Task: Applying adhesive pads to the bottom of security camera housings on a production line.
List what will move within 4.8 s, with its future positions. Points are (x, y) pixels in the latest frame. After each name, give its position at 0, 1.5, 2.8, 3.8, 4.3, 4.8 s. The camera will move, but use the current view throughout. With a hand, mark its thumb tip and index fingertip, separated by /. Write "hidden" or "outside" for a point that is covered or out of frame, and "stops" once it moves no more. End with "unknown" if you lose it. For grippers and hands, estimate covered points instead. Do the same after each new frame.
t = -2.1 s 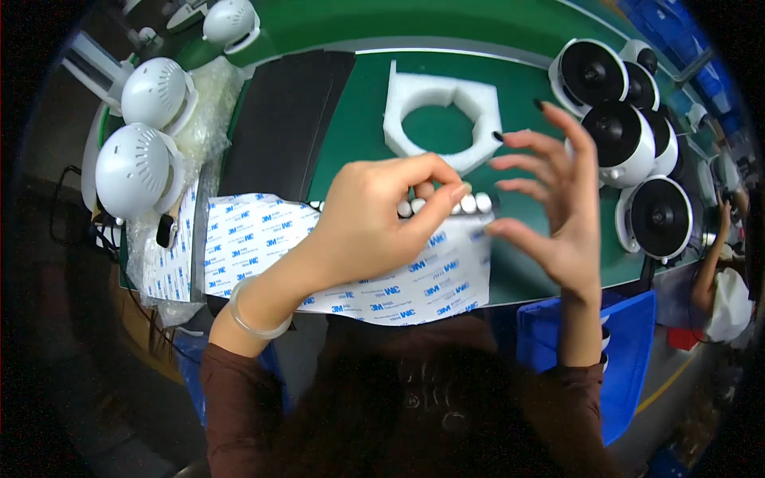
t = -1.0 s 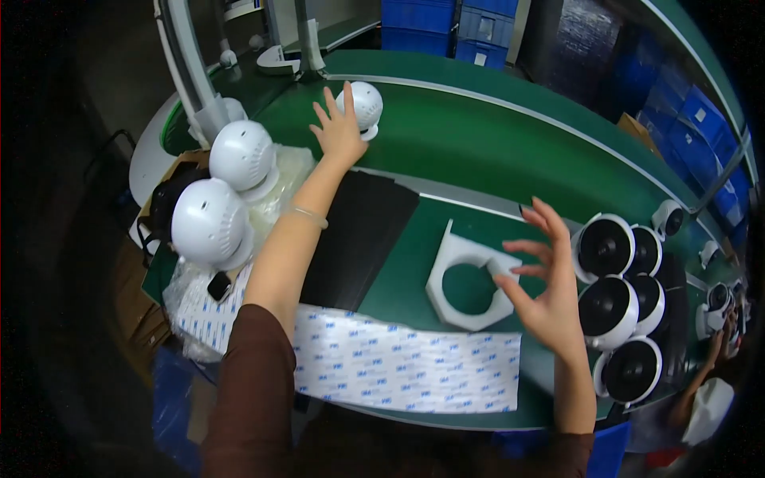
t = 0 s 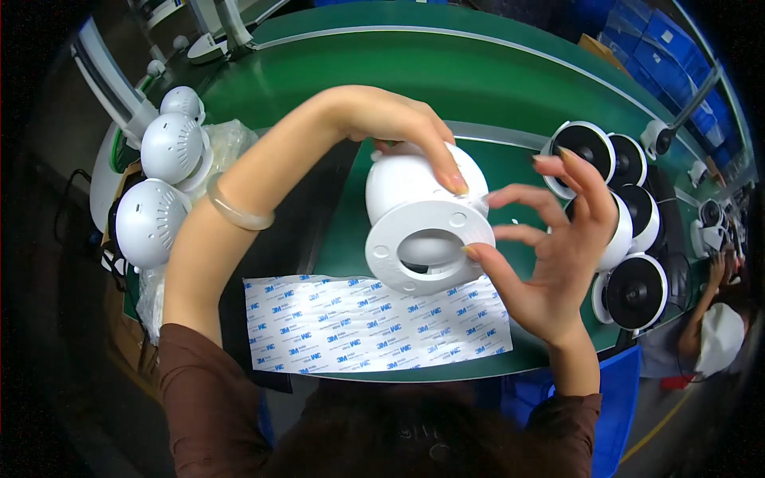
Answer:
white camera housing: (427, 213) (448, 202) (446, 200) (453, 211) (457, 215) (459, 217)
small black round pad: (562, 152) (465, 161) (482, 170) (506, 206) (499, 212) (498, 215)
left hand: (444, 188)/(444, 169) (442, 255)/(454, 217) (448, 258)/(458, 223) (440, 221)/(444, 232) (434, 213)/(442, 230) (437, 214)/(443, 231)
right hand: (475, 239)/(567, 146) (469, 219)/(486, 148) (467, 215)/(496, 148) (528, 205)/(524, 200) (516, 210)/(515, 203) (516, 211)/(515, 202)

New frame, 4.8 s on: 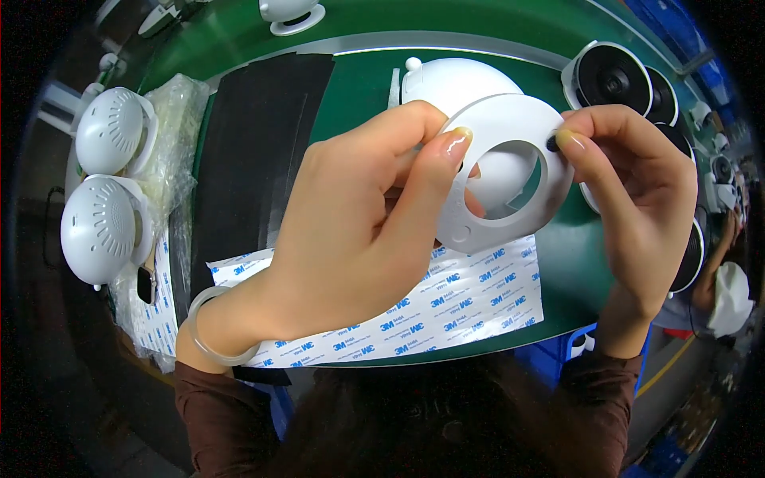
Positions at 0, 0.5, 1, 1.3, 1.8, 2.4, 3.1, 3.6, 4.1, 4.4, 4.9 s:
3M adhesive pad sheet: (394, 323) (394, 323) (394, 323) (394, 323) (384, 303) (407, 319) (410, 320) (419, 326) (419, 346) (431, 350) (430, 337)
white camera housing: (488, 146) (489, 148) (491, 150) (473, 134) (470, 145) stops
small black round pad: (460, 166) (464, 165) (450, 145) (441, 133) (427, 115) stops
small black round pad: (553, 143) (554, 140) (555, 143) (535, 123) stops
left hand: (454, 141)/(461, 167) (459, 142)/(462, 168) (458, 146)/(462, 167) (425, 133)/(397, 153) (327, 271)/(310, 236) (339, 323)/(333, 279) (357, 307)/(371, 282) (369, 324)/(387, 302) (374, 327)/(393, 307) (374, 324)/(398, 299) (370, 303)/(393, 281)
right hand: (568, 140)/(562, 126) (566, 141)/(567, 130) (560, 131)/(540, 130) (604, 119)/(566, 116) (527, 238)/(526, 230) (442, 299)/(441, 277) (460, 303)/(449, 275) (423, 309)/(418, 295) (446, 311)/(446, 307) (457, 306)/(460, 300) (444, 316)/(450, 312)

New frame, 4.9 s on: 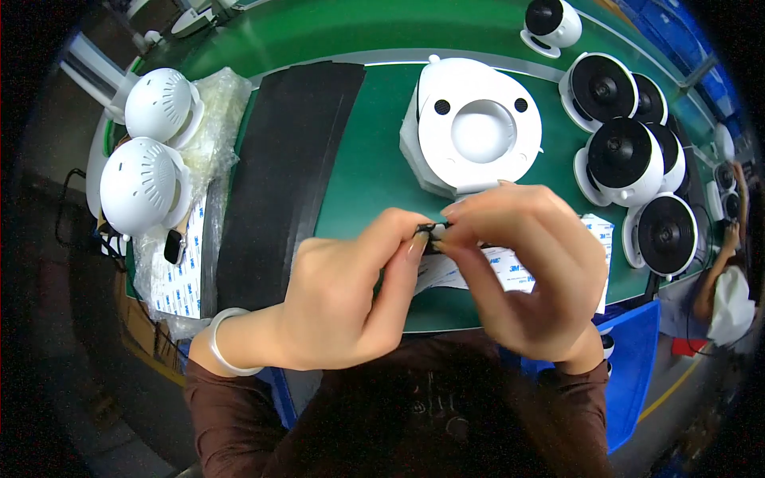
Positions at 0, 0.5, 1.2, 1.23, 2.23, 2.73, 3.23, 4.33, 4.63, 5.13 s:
3M adhesive pad sheet: (448, 263) (458, 253) (443, 253) (443, 253) (440, 256) (447, 255) (446, 253) (472, 237) (475, 239) (484, 242)
left hand: (399, 234)/(418, 221) (411, 217)/(430, 215) (411, 215)/(430, 217) (411, 215)/(429, 218) (409, 226)/(426, 213) (408, 223)/(428, 206) (411, 222)/(424, 207) (409, 210)/(419, 199) (412, 213)/(420, 202) (397, 212)/(406, 205)
right hand: (459, 252)/(464, 236) (482, 168)/(487, 158) (478, 167)/(486, 164) (477, 167)/(485, 164) (467, 225)/(466, 207) (469, 224)/(470, 207) (468, 218)/(469, 206) (529, 165)/(533, 155) (530, 157)/(540, 158) (491, 153)/(444, 86)

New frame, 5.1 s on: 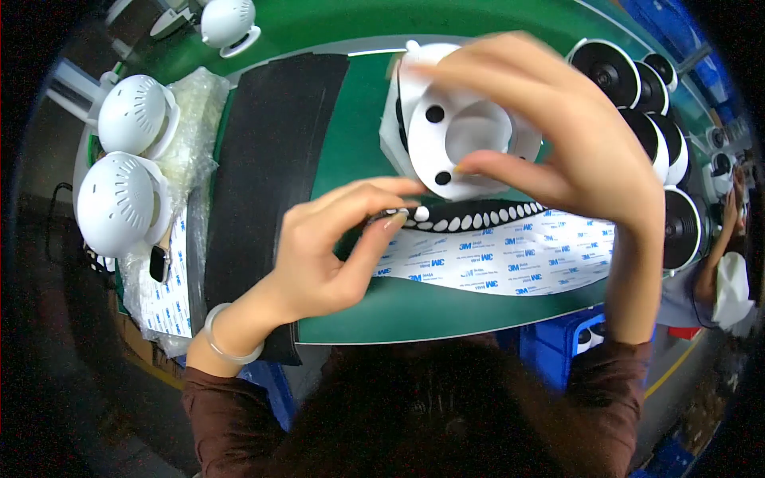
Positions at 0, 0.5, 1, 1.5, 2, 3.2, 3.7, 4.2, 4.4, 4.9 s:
3M adhesive pad sheet: (484, 247) (487, 244) (491, 240) (428, 247) (480, 244) (443, 271) (482, 287) (487, 286) (481, 293) (458, 289)
white camera housing: (460, 117) outside (458, 3) (501, 3) stops
white camera housing: (229, 24) (229, 24) (229, 24) outside (439, 27) (445, 122) stops
left hand: (387, 216)/(397, 208) (391, 238)/(403, 225) (394, 237)/(409, 222) (397, 231)/(403, 219) (391, 198)/(396, 193) (326, 239)/(329, 234) (388, 266)/(388, 253) (377, 259)/(385, 241) (383, 272)/(399, 256) (391, 274)/(409, 250)
right hand: (488, 148)/(434, 75) outside (479, 39)/(463, 31) (301, 30)/outside outside/(441, 8) (539, 360)/(595, 327) unknown

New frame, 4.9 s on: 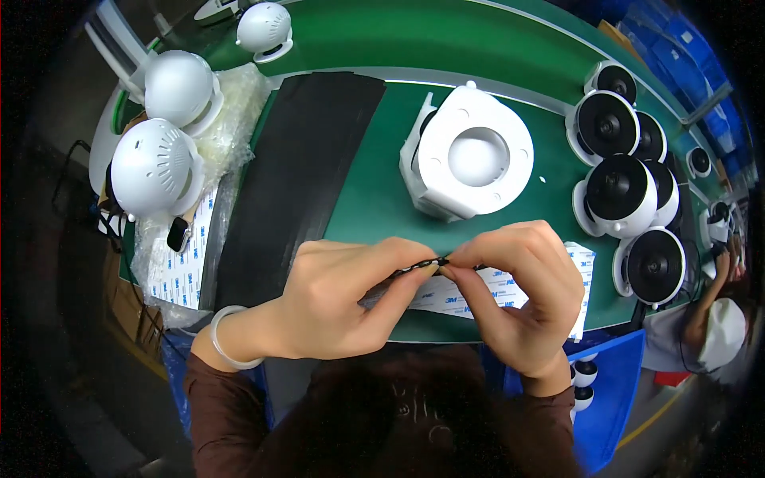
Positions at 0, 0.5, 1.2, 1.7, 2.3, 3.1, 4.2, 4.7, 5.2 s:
3M adhesive pad sheet: (460, 290) (448, 283) (472, 270) (467, 267) (459, 271) (477, 264) (481, 263) (472, 269) (461, 264)
white camera housing: (472, 151) (472, 151) (482, 154) (473, 150) (477, 157) (477, 157) (470, 158) (460, 160) (455, 162)
small black round pad: hidden hidden (466, 195) (456, 195) (401, 193) stops
small black round pad: hidden hidden hidden hidden hidden hidden (509, 198) (495, 202) (484, 211)
left hand: (405, 272)/(424, 253) (402, 257)/(416, 241) (433, 246)/(440, 236) (432, 245)/(438, 231) (406, 249)/(424, 237) (405, 225)/(418, 217) (421, 229)/(433, 222) (399, 224)/(409, 213) (387, 224)/(399, 216)
right hand: (458, 270)/(467, 259) (459, 271)/(463, 260) (481, 191)/(484, 184) (471, 193)/(478, 189) (476, 259)/(475, 234) (534, 238)/(542, 226) (514, 194)/(522, 195) (496, 198)/(497, 190) (489, 207)/(486, 205)

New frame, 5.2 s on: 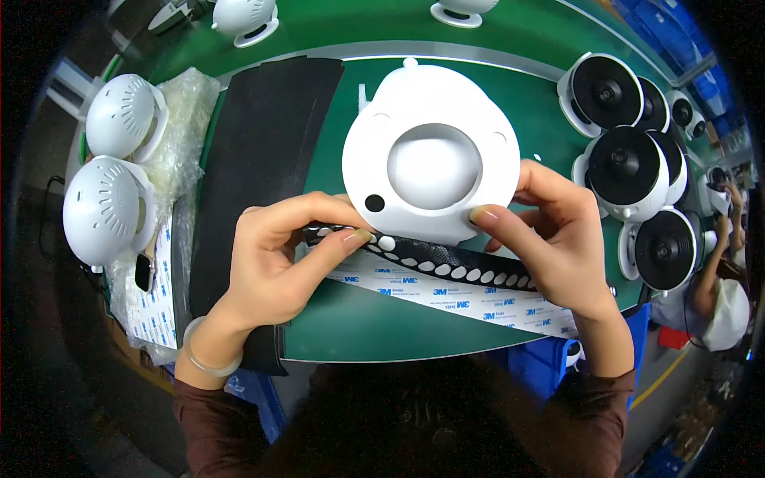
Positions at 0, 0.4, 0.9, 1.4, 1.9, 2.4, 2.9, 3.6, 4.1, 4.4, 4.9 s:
3M adhesive pad sheet: (448, 281) (439, 282) (467, 290) (431, 285) (477, 282) (432, 312) (397, 310) (389, 309) (386, 306) (375, 299) (411, 283)
white camera housing: (245, 17) (245, 17) (245, 17) outside (547, 61) (562, 92) stops
small black round pad: (473, 217) (471, 212) (462, 205) stops
left hand: (353, 240)/(367, 229) (352, 237)/(361, 228) (356, 245)/(360, 239) (390, 274)/(389, 253) (349, 245)/(358, 240) (338, 278)/(355, 271) (364, 282)/(370, 272) (352, 279)/(362, 270) (350, 277)/(360, 268) (349, 267)/(354, 264) (352, 252)/(354, 241)
right hand: (479, 208)/(475, 203) (468, 210)/(458, 178) outside (310, 10)/outside (547, 109)/(555, 19) (485, 288)/(475, 256) (423, 286)/(416, 273) (420, 284)/(414, 279) (417, 277)/(410, 271) (413, 272)/(400, 273) (466, 258)/(467, 244)

